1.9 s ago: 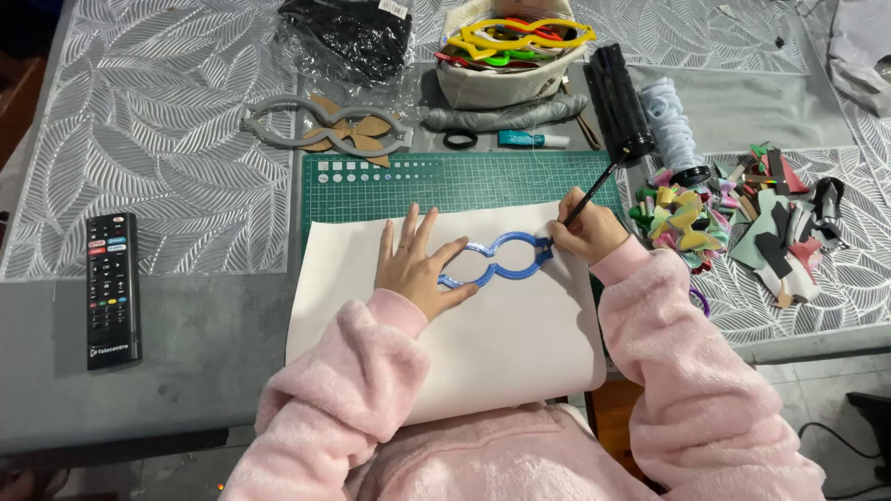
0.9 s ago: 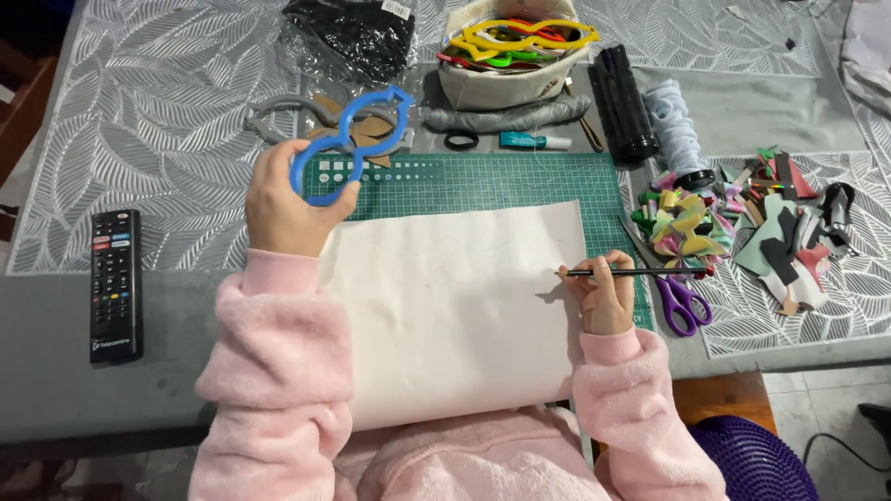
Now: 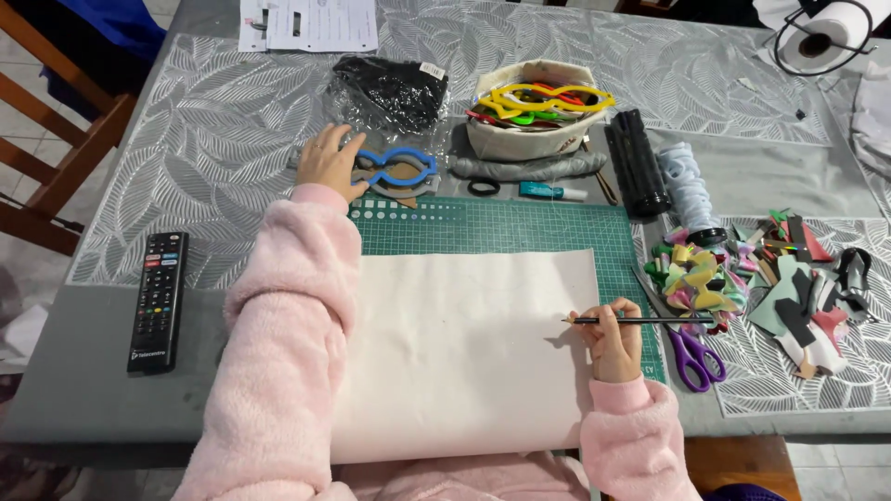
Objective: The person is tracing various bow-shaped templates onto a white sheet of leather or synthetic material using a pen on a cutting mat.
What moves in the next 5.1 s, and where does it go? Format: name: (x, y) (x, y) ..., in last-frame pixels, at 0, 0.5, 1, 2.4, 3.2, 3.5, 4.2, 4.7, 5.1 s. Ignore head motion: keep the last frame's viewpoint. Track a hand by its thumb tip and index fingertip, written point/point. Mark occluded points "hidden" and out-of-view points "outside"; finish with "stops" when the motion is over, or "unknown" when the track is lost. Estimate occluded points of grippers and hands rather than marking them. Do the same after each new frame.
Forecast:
black pencil: (636, 320) (633, 334) (616, 371) (621, 356) (548, 326) (545, 325) stops
white leather sheet: (454, 354) (454, 354) (457, 369) (477, 363) stops
left hand: (365, 182)/(362, 135) (359, 343)/(325, 267) (324, 381)/(295, 381) (501, 372)/(504, 363) (432, 267)/(405, 294) (422, 265)/(399, 301) (429, 269)/(422, 298) (439, 272)/(414, 304) (442, 274)/(413, 303)
right hand: (607, 311)/(612, 305) (628, 322)/(624, 301) (599, 350)/(618, 324) (609, 337)/(625, 323) (576, 323)/(559, 302) (577, 325)/(561, 297) (552, 123)/(538, 124) (530, 172)/(532, 143) (532, 167)/(529, 136)

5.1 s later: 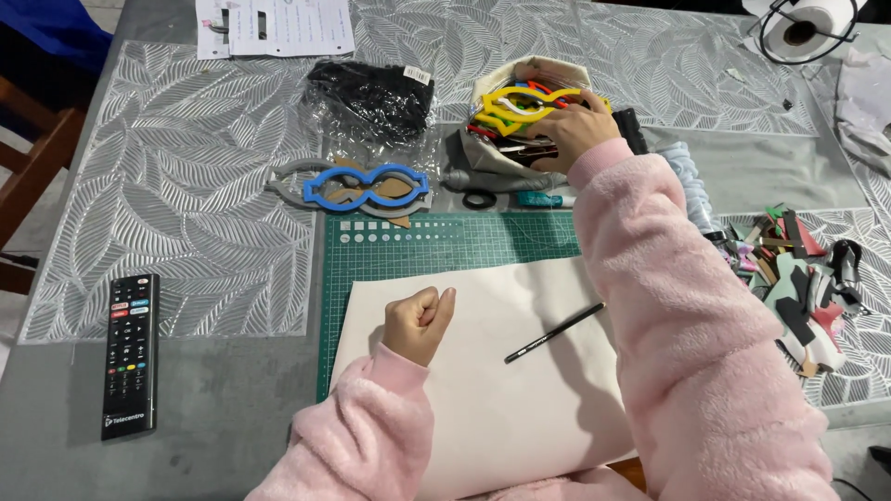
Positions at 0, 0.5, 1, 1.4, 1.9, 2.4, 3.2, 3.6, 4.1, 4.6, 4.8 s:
yellow plastic bow template: (546, 104) (546, 104) (546, 104) (546, 104) (546, 104) (546, 104) (546, 104) (556, 123) (554, 124) stops
large white butterfly bow template: hidden hidden (541, 123) (524, 117) (466, 195) stops
right hand: (536, 168)/(532, 136) (536, 165)/(531, 147) (575, 118)/(562, 108) (557, 143)/(544, 132) (537, 204)/(521, 200) (549, 151)/(541, 153) (541, 181)/(552, 152) (540, 182)/(557, 153) (542, 184)/(560, 167) (537, 186)/(549, 130) (537, 188)/(551, 141)

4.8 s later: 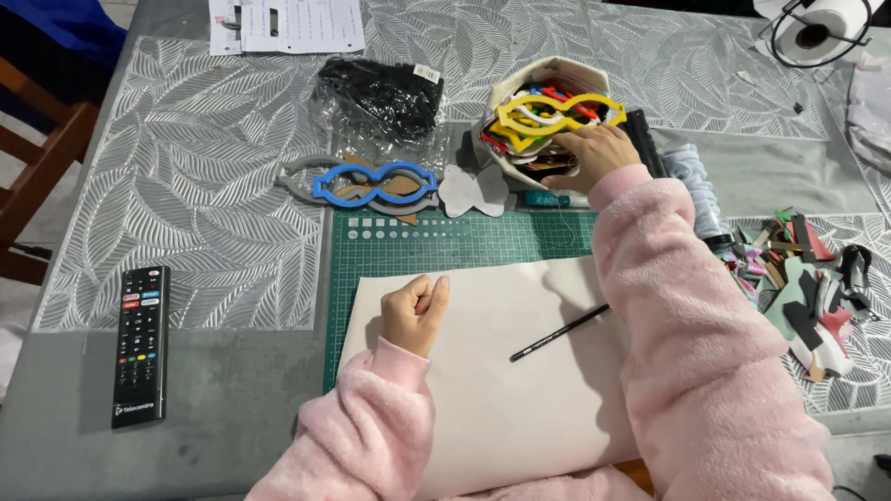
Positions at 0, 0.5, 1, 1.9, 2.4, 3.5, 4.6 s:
green bow template: hidden hidden hidden hidden hidden (495, 153) (474, 196)
right hand: (545, 184)/(559, 137) (543, 186)/(545, 155) (547, 175)/(554, 130) (542, 181)/(556, 141) (544, 167)/(564, 142) (531, 145)/(533, 131) (554, 169)/(556, 142)

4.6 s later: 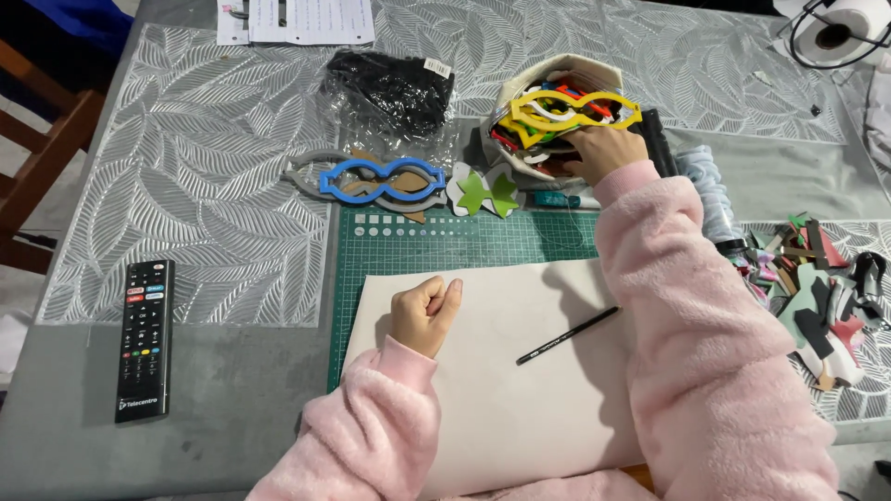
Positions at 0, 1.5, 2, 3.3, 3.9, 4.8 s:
white scalloped template: hidden hidden hidden (574, 119) (531, 230) (532, 225)
right hand: (566, 169)/(568, 142) (555, 157)/(563, 147) (553, 166)/(564, 147) (593, 141)/(585, 140) (598, 127)/(589, 113) (532, 239)/(542, 208)

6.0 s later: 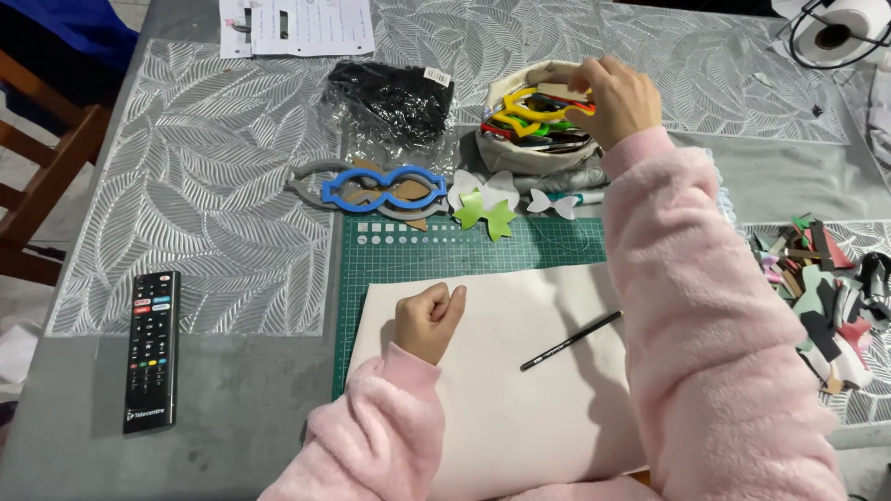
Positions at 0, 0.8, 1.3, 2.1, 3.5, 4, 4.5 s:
yellow plastic bow template: (565, 106) (582, 96) (581, 96) (583, 102) (571, 112) stops
taped pale bow-tail template: hidden hidden hidden hidden (448, 366) (388, 314) (385, 311)
left hand: (462, 290)/(433, 320) (462, 289)/(433, 321) (462, 289)/(432, 321) (462, 290)/(432, 321) (381, 353)/(378, 332) (364, 322)/(359, 326) (355, 312)/(353, 322)
right hand: (569, 111)/(580, 89) (559, 177)/(574, 136) (559, 179)/(564, 120) (563, 167)/(569, 125) (484, 368)/(467, 348) (420, 330)/(411, 310) (441, 308)/(432, 291)

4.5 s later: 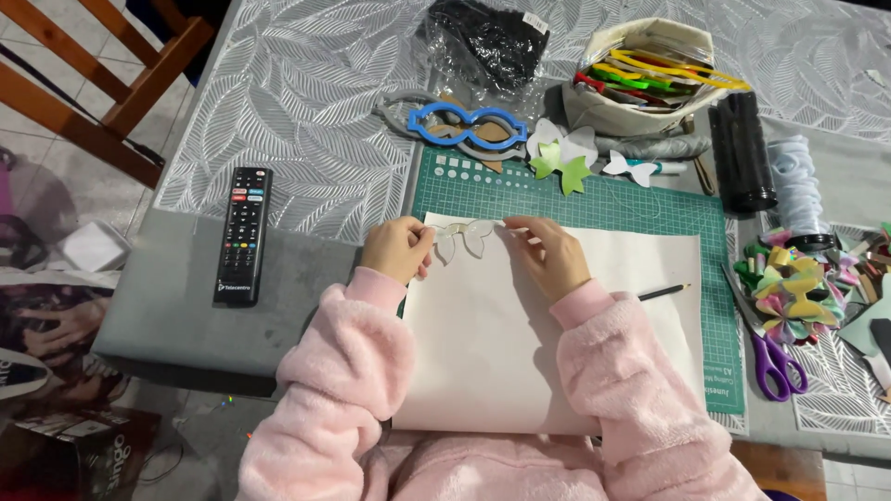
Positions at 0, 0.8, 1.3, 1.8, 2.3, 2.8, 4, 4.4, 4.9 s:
taped pale bow-tail template: (462, 234) (460, 232) (459, 229) (459, 232) (460, 234) (471, 228) (468, 263) (510, 290) (521, 279)
left hand: (434, 231)/(430, 242) (437, 225)/(432, 234) (438, 222)/(431, 230) (438, 227)/(430, 237) (436, 245)/(419, 236) (440, 228)/(433, 226) (470, 259)/(453, 266) (509, 289)/(494, 283) (501, 277)/(486, 269)
right hand: (516, 239)/(510, 221) (516, 237)/(504, 225) (516, 239)/(499, 229) (517, 244)/(496, 231) (518, 245)/(495, 230) (504, 242)/(510, 205) (559, 221)/(563, 201) (560, 269)/(560, 248) (556, 269)/(561, 261)

